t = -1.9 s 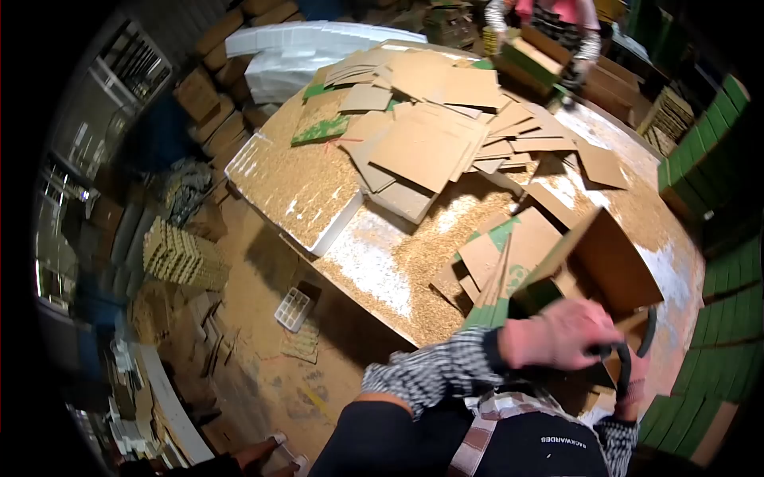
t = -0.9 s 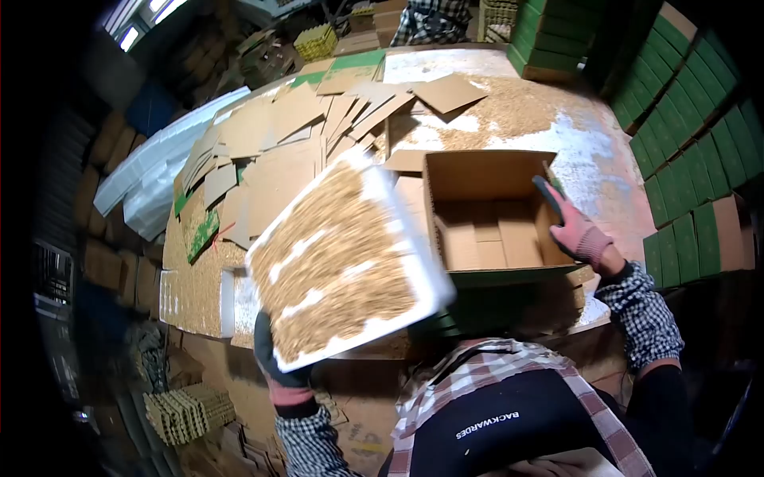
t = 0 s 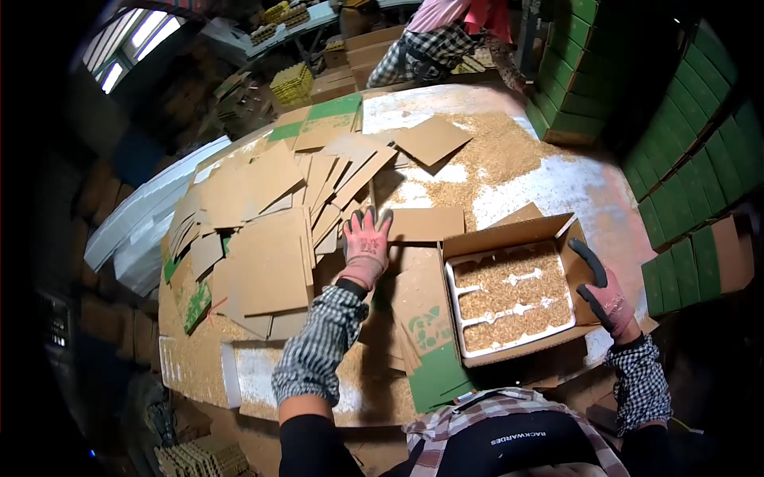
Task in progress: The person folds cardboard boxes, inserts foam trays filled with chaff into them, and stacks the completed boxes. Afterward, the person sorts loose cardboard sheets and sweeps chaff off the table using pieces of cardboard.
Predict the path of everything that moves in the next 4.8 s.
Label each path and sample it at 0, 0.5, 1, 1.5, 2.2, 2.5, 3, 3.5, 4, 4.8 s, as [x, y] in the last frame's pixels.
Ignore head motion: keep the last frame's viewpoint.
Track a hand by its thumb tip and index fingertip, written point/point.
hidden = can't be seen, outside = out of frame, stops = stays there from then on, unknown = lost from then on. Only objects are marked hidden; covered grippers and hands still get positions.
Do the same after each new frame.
green and brown cardboard box: [516, 292] [522, 302] [500, 293] [689, 248] [738, 244] stops
cardboard sheet: [420, 224] [538, 288] [538, 305] [722, 271] hidden hidden hidden hidden hidden hidden
green and brown cardboard box: hidden hidden hidden hidden [636, 293] [578, 309] [596, 389] [568, 352] [516, 383] [440, 317]
cardboard sheet: [240, 346] [240, 346] [240, 346] [240, 346] [240, 346] [240, 346] [240, 346] [240, 346] [240, 346] [299, 316]
left hand: [383, 243]/[385, 219] [491, 352]/[502, 338] [468, 290]/[454, 256] [668, 254]/[665, 260] [639, 260]/[638, 229] [534, 380]/[539, 342] [508, 430]/[511, 370] [482, 436]/[509, 371] [495, 369]/[470, 316] [287, 318]/[275, 325]
right hand: [584, 286]/[576, 245] [597, 278]/[594, 246] [581, 279]/[574, 255] [739, 310]/[749, 280] [699, 322]/[702, 316] [612, 302]/[620, 267] [641, 251]/[646, 207] [551, 275]/[577, 224] [561, 364]/[568, 322] [558, 323]/[547, 287]

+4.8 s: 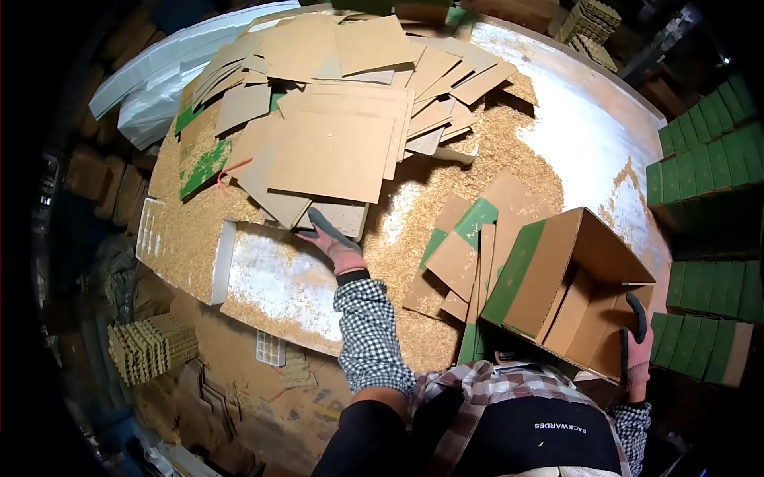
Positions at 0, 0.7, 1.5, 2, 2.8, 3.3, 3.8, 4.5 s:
green and brown cardboard box: [573, 292] [606, 328] [621, 335] [630, 329] [608, 303] hidden hidden [751, 303]
foam tray of chaff: [334, 215] [536, 350] [600, 324] [600, 324] hidden hidden hidden hidden
cardboard sheet: [337, 215] [412, 351] [618, 233] [612, 301] [597, 305] hidden hidden hidden
green and brown cardboard box: hidden hidden [632, 277] [632, 277] [632, 277] [632, 277] [632, 277] [563, 244]
left hand: [325, 214]/[302, 217] [362, 414]/[402, 368] [587, 291]/[583, 278] [586, 358]/[596, 327] [554, 302]/[544, 272] [736, 244]/[733, 222] [656, 226]/[665, 211] [555, 292]/[581, 238]
right hand: [628, 334]/[632, 299] [632, 314]/[643, 274] [637, 320]/[652, 277] [659, 302]/[660, 271] [628, 324]/[636, 287] unknown

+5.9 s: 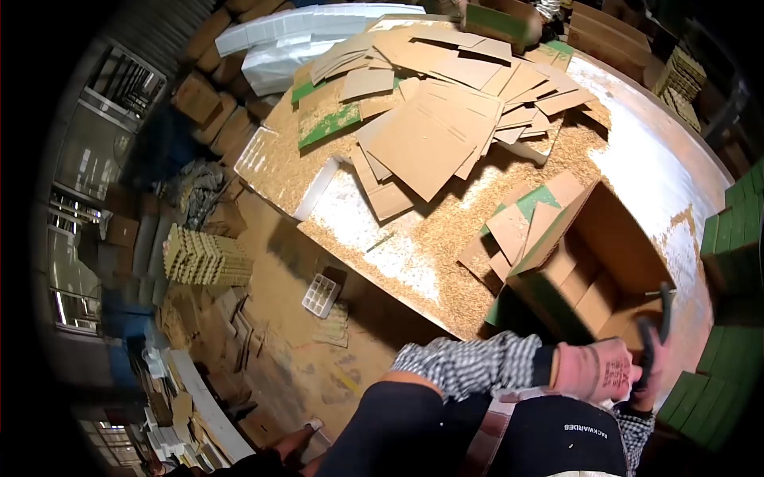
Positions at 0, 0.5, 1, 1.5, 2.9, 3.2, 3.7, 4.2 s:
green and brown cardboard box: [591, 268] [597, 295] [612, 292] [609, 291] [627, 287] [624, 291] [633, 296] [647, 290]
foam tray of chaff: [298, 181] [301, 178] [378, 224] [426, 237] [622, 293] [622, 293] hidden hidden
cardboard sheet: [424, 145] [424, 145] [424, 145] [424, 145] [439, 146] [458, 141] [612, 284] [623, 271]
left hand: [598, 392]/[616, 385] [308, 209]/[291, 207] [440, 226]/[434, 226] [386, 226]/[388, 226] [470, 200]/[468, 168] [454, 181]/[457, 157] [614, 339]/[630, 329] [631, 287]/[632, 265]
right hand: [644, 324]/[656, 298] [640, 325]/[649, 296] [659, 326]/[665, 293] [661, 311]/[667, 283] [675, 322]/[687, 284] [669, 331]/[681, 295] [691, 322]/[701, 301] [672, 345]/[690, 318]

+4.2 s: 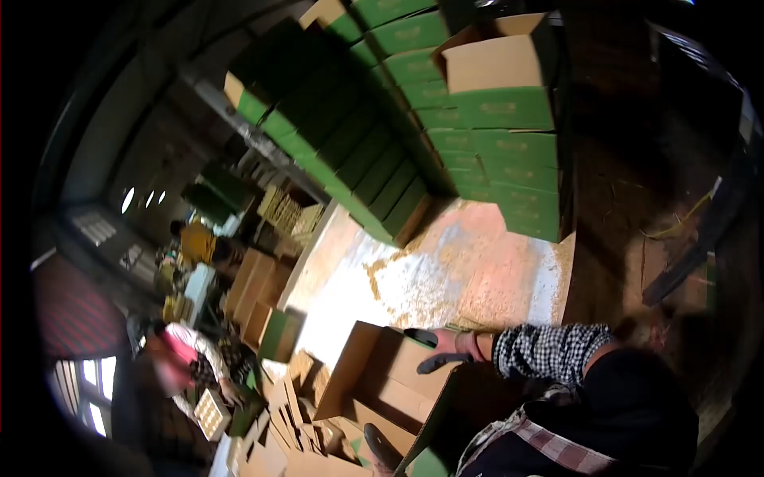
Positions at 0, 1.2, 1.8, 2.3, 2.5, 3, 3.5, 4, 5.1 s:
green and brown cardboard box: hidden [439, 394] [409, 444] [408, 435] [407, 429] [405, 409] [389, 435] [410, 420] [414, 410]
bunch of cardboard sheets: outside outside outside outside outside outside outside [303, 465] [291, 438]
left hand: [382, 417]/[373, 407] [486, 418]/[446, 401] outside/[329, 469] [327, 474]/[310, 460] outside outside outside outside outside
right hand: [420, 369]/[406, 331] [485, 314]/[482, 291] [360, 362]/[343, 321] [357, 367]/[336, 337] [351, 421]/[318, 402] [427, 459]/[370, 424] [434, 400]/[406, 377] [427, 399]/[405, 384] [411, 382]/[387, 380]

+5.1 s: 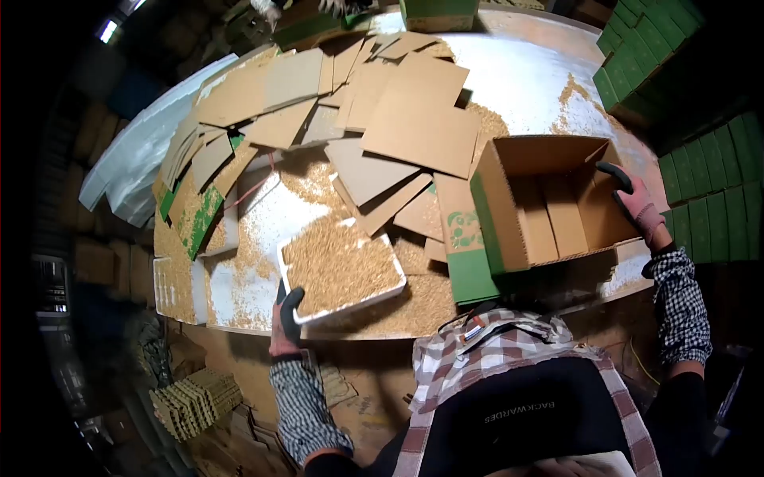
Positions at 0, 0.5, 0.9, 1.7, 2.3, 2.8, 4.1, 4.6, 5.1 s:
green and brown cardboard box: [555, 203] [580, 302] [591, 255] [569, 193] [580, 202] [734, 167] hidden hidden hidden
foam tray of chaff: [340, 268] [577, 207] [576, 193] [569, 198] hidden hidden hidden hidden hidden
cardboard sheet: [420, 134] [420, 134] [420, 134] [451, 53] [594, 205] [749, 189] hidden hidden hidden
green and brown cardboard box: [466, 244] [466, 244] [466, 244] [466, 244] [466, 244] [466, 244] [466, 244] [520, 215] [582, 205]
left hand: [299, 291]/[301, 274] [536, 293]/[538, 236] [570, 206]/[548, 217] [445, 106]/[449, 89] [545, 173]/[529, 139] [710, 134]/[702, 127] unknown
right hand: [621, 195]/[601, 167] [622, 199]/[611, 169] [637, 220]/[635, 165] [631, 178]/[621, 159] [643, 184]/[629, 165] [754, 204]/[749, 173] unknown

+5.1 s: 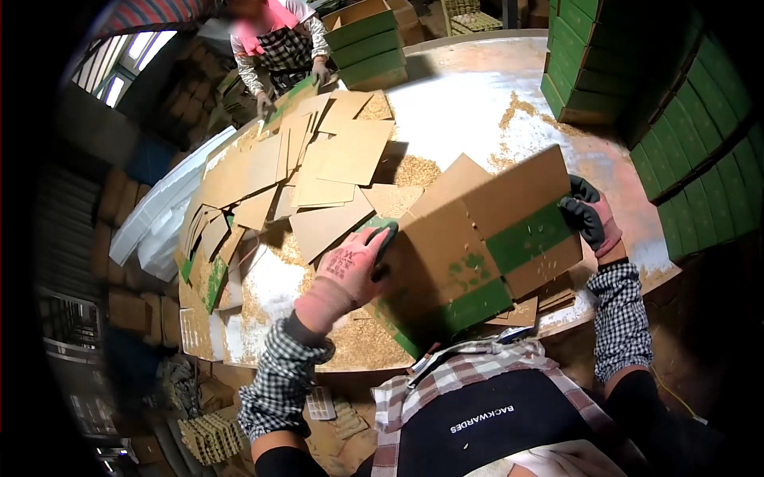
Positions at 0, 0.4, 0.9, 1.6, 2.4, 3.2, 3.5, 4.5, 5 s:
green and brown cardboard box: [477, 250] [485, 279] [453, 275] [418, 258] [331, 240] [330, 263] [336, 258] [489, 292] [433, 248]
foam tray of chaff: hidden hidden hidden [229, 291] [229, 291] [226, 294] [295, 314] [369, 263] [430, 249]
left hand: [384, 268]/[394, 221] [404, 367]/[420, 321] [368, 290]/[368, 249] [342, 253]/[338, 237] [400, 286]/[406, 274] [252, 295]/[238, 292] [313, 291]/[298, 280] [295, 313]/[296, 283] [384, 258]/[365, 243]
right hand: [568, 196]/[560, 176] [539, 195]/[540, 154] [536, 183]/[528, 142] [434, 275]/[411, 215] [525, 274]/[517, 247] [462, 261]/[468, 239] [494, 250]/[483, 221] [496, 257]/[485, 200] [512, 255]/[495, 201]

